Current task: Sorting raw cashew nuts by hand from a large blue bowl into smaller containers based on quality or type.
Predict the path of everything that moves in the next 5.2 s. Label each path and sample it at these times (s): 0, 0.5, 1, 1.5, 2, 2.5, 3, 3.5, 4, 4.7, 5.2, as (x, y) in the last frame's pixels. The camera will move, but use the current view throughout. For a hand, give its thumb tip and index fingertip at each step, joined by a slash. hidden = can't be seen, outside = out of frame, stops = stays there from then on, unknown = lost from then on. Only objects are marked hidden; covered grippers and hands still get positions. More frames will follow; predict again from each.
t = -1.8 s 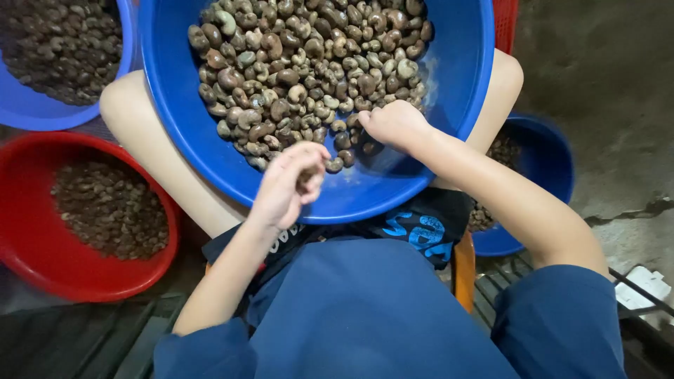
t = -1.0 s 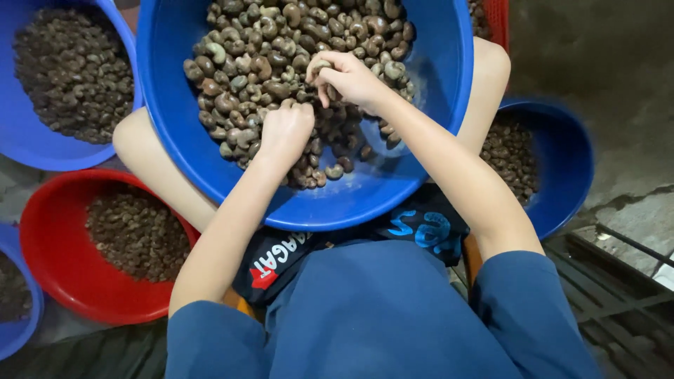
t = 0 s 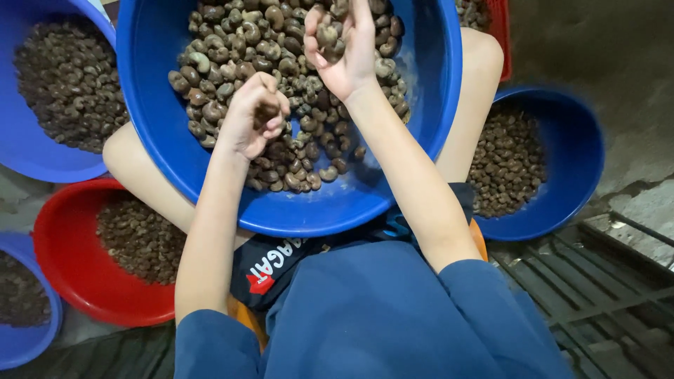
handful of raw cashew nuts: (332, 35) (314, 54) (385, 43) (470, 31) hidden hidden hidden hidden hidden hidden hidden
handful of raw cashew nuts: (265, 113) (293, 110) (331, 91) (390, 60) hidden hidden hidden hidden hidden hidden hidden
handful of raw cashew nuts: hidden hidden hidden hidden hidden hidden hidden hidden hidden (229, 94) (213, 94)
left hand: (273, 100)/(270, 90) (300, 116)/(288, 118) (299, 100)/(294, 105) (391, 30)/(402, 48) outside (272, 91)/(269, 92) (295, 119)/(290, 115) (257, 72)/(268, 99) (294, 141)/(290, 135) (216, 61)/(236, 77) (285, 136)/(289, 129)
right hand: outside/(318, 13) (298, 11)/(301, 44) (320, 83)/(319, 90) (495, 5)/(471, 9) (539, 9)/(516, 5) (334, 43)/(328, 48) (314, 131)/(316, 121) (321, 129)/(312, 122) (313, 91)/(319, 80) (308, 134)/(304, 128) (300, 93)/(302, 86)

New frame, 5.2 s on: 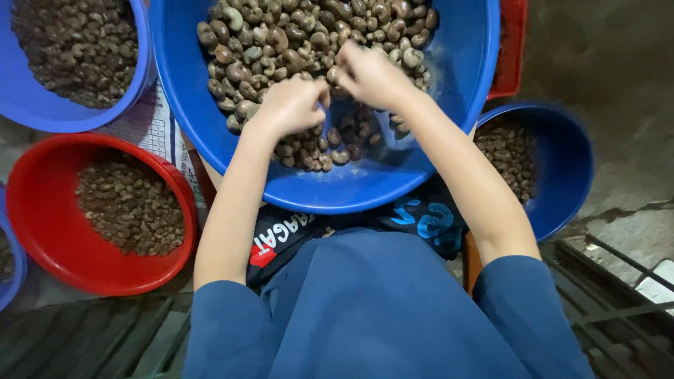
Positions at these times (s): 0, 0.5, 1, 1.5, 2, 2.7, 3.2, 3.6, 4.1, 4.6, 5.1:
handful of raw cashew nuts: (269, 47) (252, 44) (234, 41) hidden hidden hidden hidden hidden hidden hidden hidden
left hand: (314, 113)/(319, 107) (321, 107)/(305, 111) outside/(240, 15) (369, 123)/(364, 123) (481, 25)/(481, 35) (318, 13)/outside (330, 123)/(329, 93) (342, 185)/(355, 172) (285, 174)/(277, 176) (255, 88)/(249, 91) (255, 89)/(249, 88)
right hand: (341, 72)/(344, 66) (339, 72)/(335, 65) (340, 121)/(351, 125) outside (539, 77)/(516, 78) outside (343, 161)/(346, 115) (365, 150)/(358, 145) (299, 187)/(280, 180) (346, 41)/(330, 5) (342, 117)/(307, 115)

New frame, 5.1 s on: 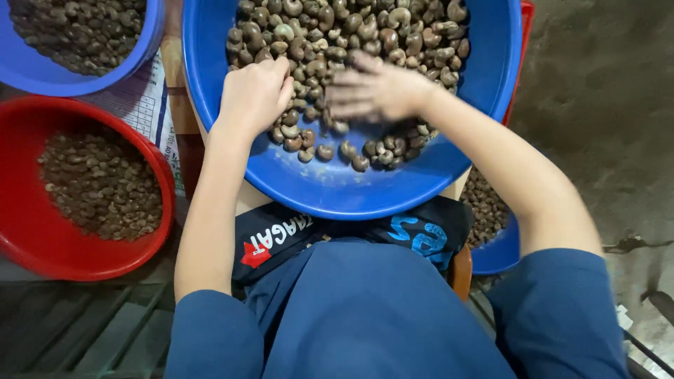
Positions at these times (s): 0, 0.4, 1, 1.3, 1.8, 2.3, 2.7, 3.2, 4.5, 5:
left hand: (285, 75)/(279, 73) (282, 97)/(285, 80) (262, 55)/(266, 34) (268, 65)/(270, 43) (258, 49)/(269, 38) (288, 85)/(301, 67) (301, 112)/(308, 100) (302, 150)/(297, 137) (326, 66)/(320, 55) (336, 96)/(340, 92)

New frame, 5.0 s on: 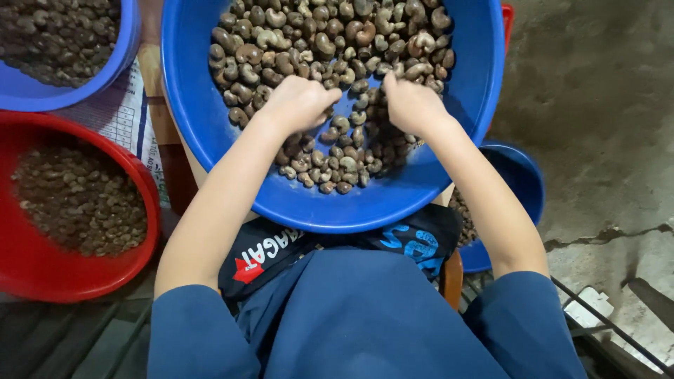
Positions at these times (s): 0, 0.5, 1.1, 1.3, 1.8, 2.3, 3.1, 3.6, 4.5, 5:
left hand: (320, 102)/(324, 98) (335, 79)/(326, 88) (318, 115)/(320, 113) (306, 129)/(306, 129) (315, 144)/(312, 135) (317, 131)/(315, 125) (323, 40)/(325, 65) (376, 50)/(377, 28) (590, 40)/(565, 19) (421, 90)/(427, 82)
right hand: (398, 93)/(400, 73) (365, 101)/(361, 94) (354, 126)/(365, 117) (349, 134)/(349, 116) (348, 133)/(355, 124) (353, 96)/(362, 97) (424, 65)/(427, 59) (416, 60)/(421, 53) (575, 69)/(547, 57) (503, 81)/(507, 74)

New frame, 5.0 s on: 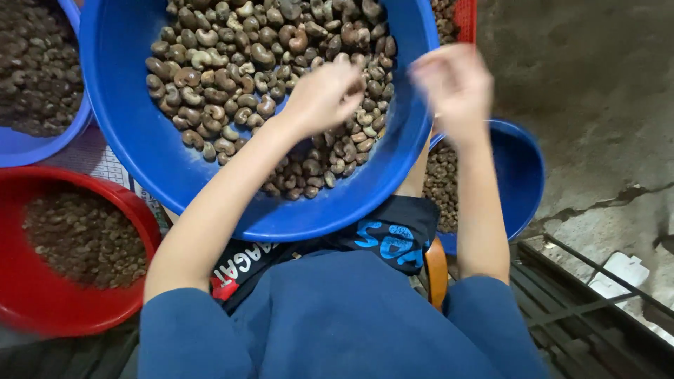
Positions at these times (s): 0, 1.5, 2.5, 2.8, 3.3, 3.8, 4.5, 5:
left hand: (354, 95)/(359, 86) (271, 125)/(272, 117) (320, 154)/(326, 126) (273, 153)/(276, 142) (262, 125)/(264, 115) (257, 124)/(252, 116) (302, 144)/(296, 113) (285, 186)/(292, 186)
right hand: (424, 75)/(427, 66) (355, 137)/(354, 133) (377, 81)/(367, 82) (348, 97)/(349, 94) (325, 123)/(329, 108) (352, 107)/(351, 99) (325, 29)/(322, 60) (306, 25)/(293, 15)

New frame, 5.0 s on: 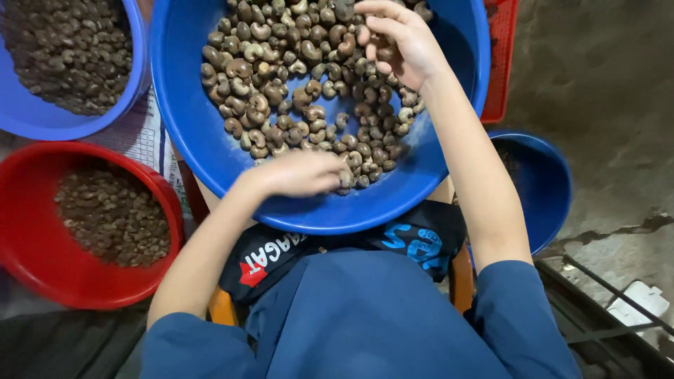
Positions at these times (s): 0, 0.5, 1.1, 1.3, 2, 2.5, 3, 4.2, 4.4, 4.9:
handful of raw cashew nuts: (383, 44) hidden hidden hidden hidden (423, 18) (413, 25) hidden hidden hidden
left hand: (328, 174)/(333, 175) (286, 74)/(288, 67) (273, 98)/(280, 93) (279, 68)/(290, 59) (272, 79)/(264, 62) (305, 68)/(301, 94) (346, 111)/(343, 108) (365, 44)/(367, 44) (296, 91)/(284, 52) (296, 94)/(294, 100)
right hand: (373, 18)/(361, 8) (334, 64)/(327, 60) (338, 52)/(339, 50) (330, 64)/(326, 62) (338, 21)/(336, 32) outside/(432, 10) outside (567, 65)/(566, 56) (440, 4)/outside (314, 124)/(305, 89)

